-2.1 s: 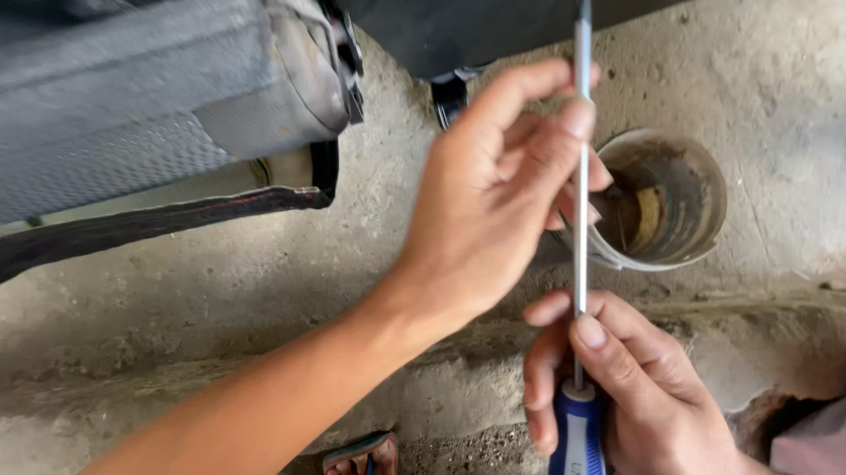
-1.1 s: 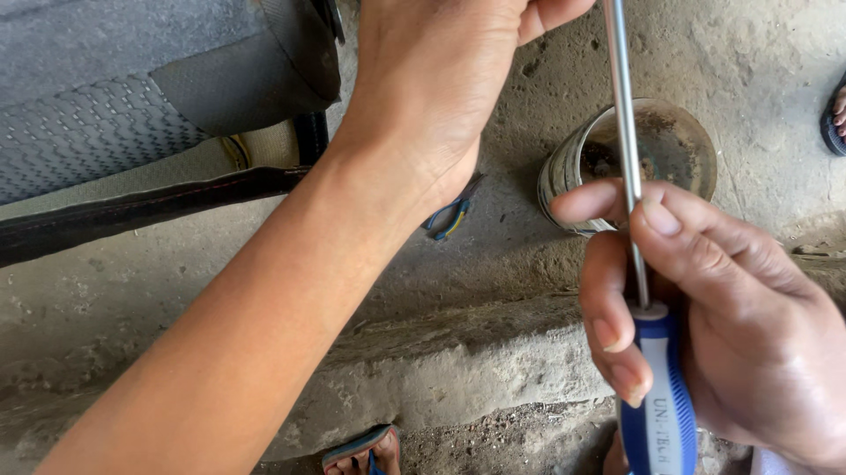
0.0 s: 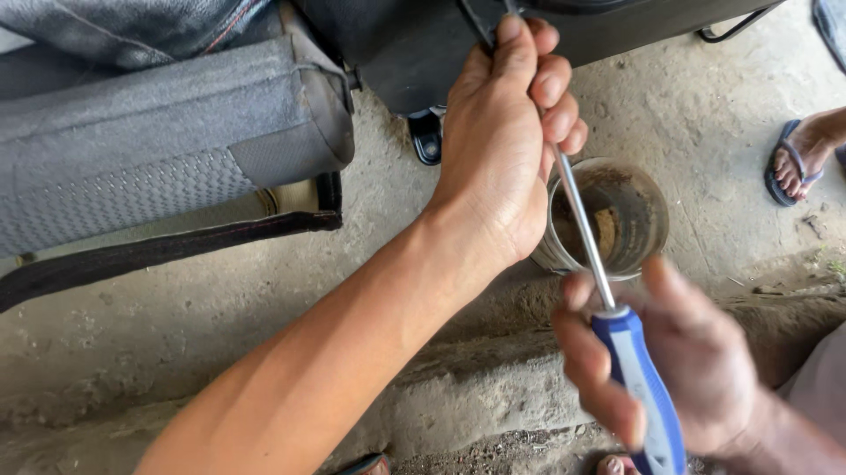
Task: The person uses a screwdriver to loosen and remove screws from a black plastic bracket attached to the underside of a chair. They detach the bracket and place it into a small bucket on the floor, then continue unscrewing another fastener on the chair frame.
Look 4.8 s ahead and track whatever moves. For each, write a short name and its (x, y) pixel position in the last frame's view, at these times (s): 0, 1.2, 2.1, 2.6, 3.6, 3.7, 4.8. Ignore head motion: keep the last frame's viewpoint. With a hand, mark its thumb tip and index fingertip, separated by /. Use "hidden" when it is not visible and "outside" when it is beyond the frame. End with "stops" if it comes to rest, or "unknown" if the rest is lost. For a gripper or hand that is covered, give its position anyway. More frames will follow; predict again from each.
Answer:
left hand: (513, 30)/(554, 49) (502, 20)/(554, 39) (518, 31)/(562, 65) (519, 37)/(573, 72) (536, 44)/(585, 60) (540, 42)/(586, 58) (527, 47)/(573, 68)
right hand: (653, 260)/(572, 305) (668, 356)/(586, 374) (667, 364)/(596, 351) (621, 388)/(586, 347) (620, 381)/(621, 326) (662, 392)/(604, 334) (616, 381)/(562, 366)

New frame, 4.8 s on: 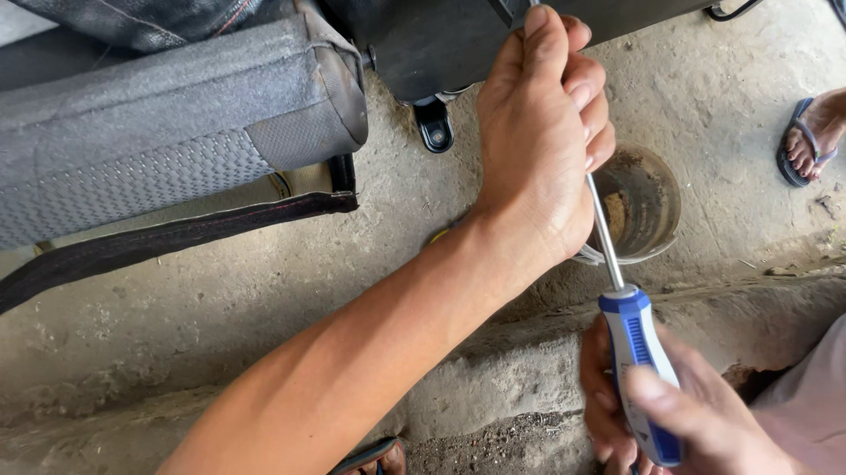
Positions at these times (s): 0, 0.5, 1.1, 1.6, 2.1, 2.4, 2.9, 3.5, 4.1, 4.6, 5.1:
blue and grey screwdriver: (608, 253) (603, 252) (598, 251) (608, 231) (584, 252) (610, 259) (598, 263) stops
left hand: (541, 21)/(588, 41) (539, 23)/(586, 25) (534, 22)/(577, 14) (550, 23)/(574, 13) (535, 23)/(577, 13) (538, 19)/(587, 24) (548, 32)/(590, 35) (538, 21)/(583, 28) (535, 17)/(578, 27) (580, 91)/(623, 107) (572, 58)/(605, 75)
right hand: (633, 356)/(578, 344) (620, 325)/(602, 333) (624, 324)/(590, 337) (646, 327)/(610, 305) (612, 376)/(586, 345) (678, 340)/(592, 362) (673, 307)/(569, 341) (659, 296)/(553, 309) (649, 272)/(547, 286) (599, 352)/(588, 318) (621, 345)/(576, 322)

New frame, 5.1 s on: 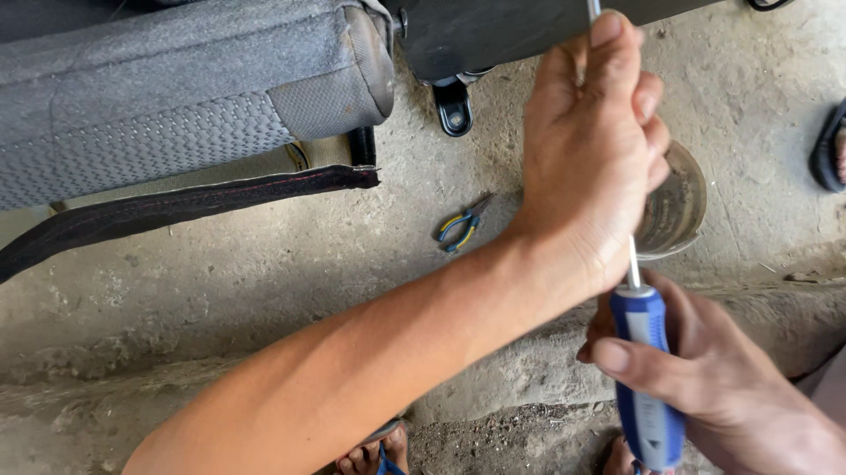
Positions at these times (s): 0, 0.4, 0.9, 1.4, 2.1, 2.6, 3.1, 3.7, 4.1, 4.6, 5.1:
blue and grey screwdriver: (631, 255) (615, 253) (621, 246) (646, 249) (679, 251) (658, 255) (641, 255) (652, 258) (653, 258) (660, 263) (628, 262)
left hand: (618, 34)/(653, 55) (585, 26)/(637, 47) (582, 6)/(632, 21) outside/(643, 21) outside/(637, 11) outside/(646, 8) outside/(611, 11) outside/(624, 16) outside/(594, 32) outside/(597, 32) (599, 16)/(601, 49)
right hand: (644, 346)/(593, 319) (648, 336)/(593, 315) (700, 295)/(591, 284) (751, 259)/(613, 257) (695, 207)/(624, 217) (684, 187)/(615, 195) (663, 179)/(601, 176) (670, 163)/(590, 185) (677, 144)/(601, 163) (664, 132)/(612, 157) (635, 135)/(590, 156)

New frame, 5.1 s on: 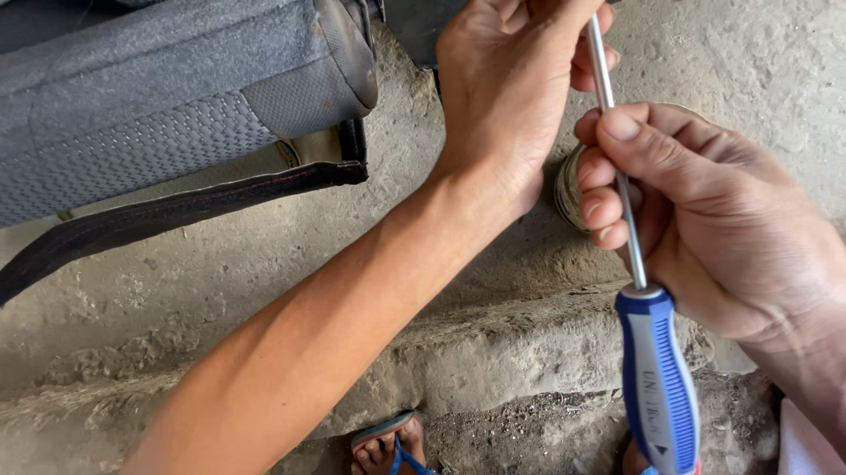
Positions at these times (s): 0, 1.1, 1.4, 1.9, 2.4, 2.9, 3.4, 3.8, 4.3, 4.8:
blue and grey screwdriver: (633, 248) (639, 256) (657, 256) (643, 268) (672, 254) (668, 248) (647, 245) (642, 226) (655, 232) (669, 244)
left hand: outside/(596, 17) outside/(576, 27) outside/(585, 21) outside outside/(605, 25) outside/(610, 6) outside (624, 20)/(652, 22) outside outside
right hand: (637, 110)/(588, 135) (645, 99)/(575, 112) (659, 92)/(593, 113) (666, 99)/(576, 127) (668, 173)/(622, 179) (708, 260)/(614, 297) (727, 346)/(595, 361) (732, 356)/(640, 331) (772, 367)/(636, 322) (750, 317)/(617, 286)

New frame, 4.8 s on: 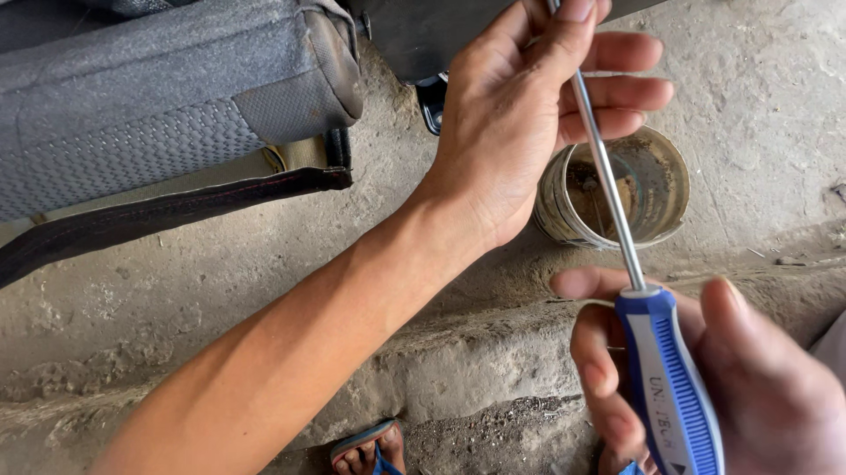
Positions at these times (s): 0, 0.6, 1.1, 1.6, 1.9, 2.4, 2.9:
blue and grey screwdriver: (628, 248) (648, 249) (643, 245) (639, 251) (635, 242) (637, 254) (623, 255)
left hand: (575, 4)/(607, 23) (595, 3)/(612, 32) (582, 5)/(627, 34) (583, 7)/(630, 26) (583, 17)/(631, 33) (601, 4)/(640, 32) outside/(632, 23)
right hand: (699, 313)/(585, 289) (752, 307)/(619, 310) (767, 329)/(624, 326) (727, 319)/(613, 301) (634, 324)/(604, 291) (726, 374)/(613, 379) (709, 357)/(596, 353)

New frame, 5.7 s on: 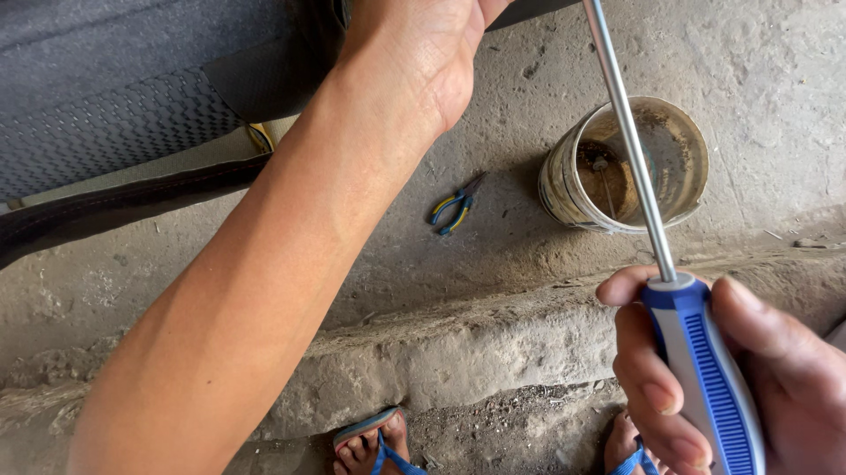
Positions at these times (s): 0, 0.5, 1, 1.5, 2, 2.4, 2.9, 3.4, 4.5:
blue and grey screwdriver: (656, 235) (666, 231) (635, 234) (635, 214) (578, 209) (607, 201) (618, 190) (609, 210) (632, 249)
right hand: (744, 277)/(606, 292) (743, 281)/(645, 328) (719, 296)/(597, 285) (691, 238)/(587, 232) (646, 223)/(543, 236) (592, 286)/(589, 243) (622, 171)/(585, 174) (607, 157)/(588, 164) (646, 196)/(605, 219)

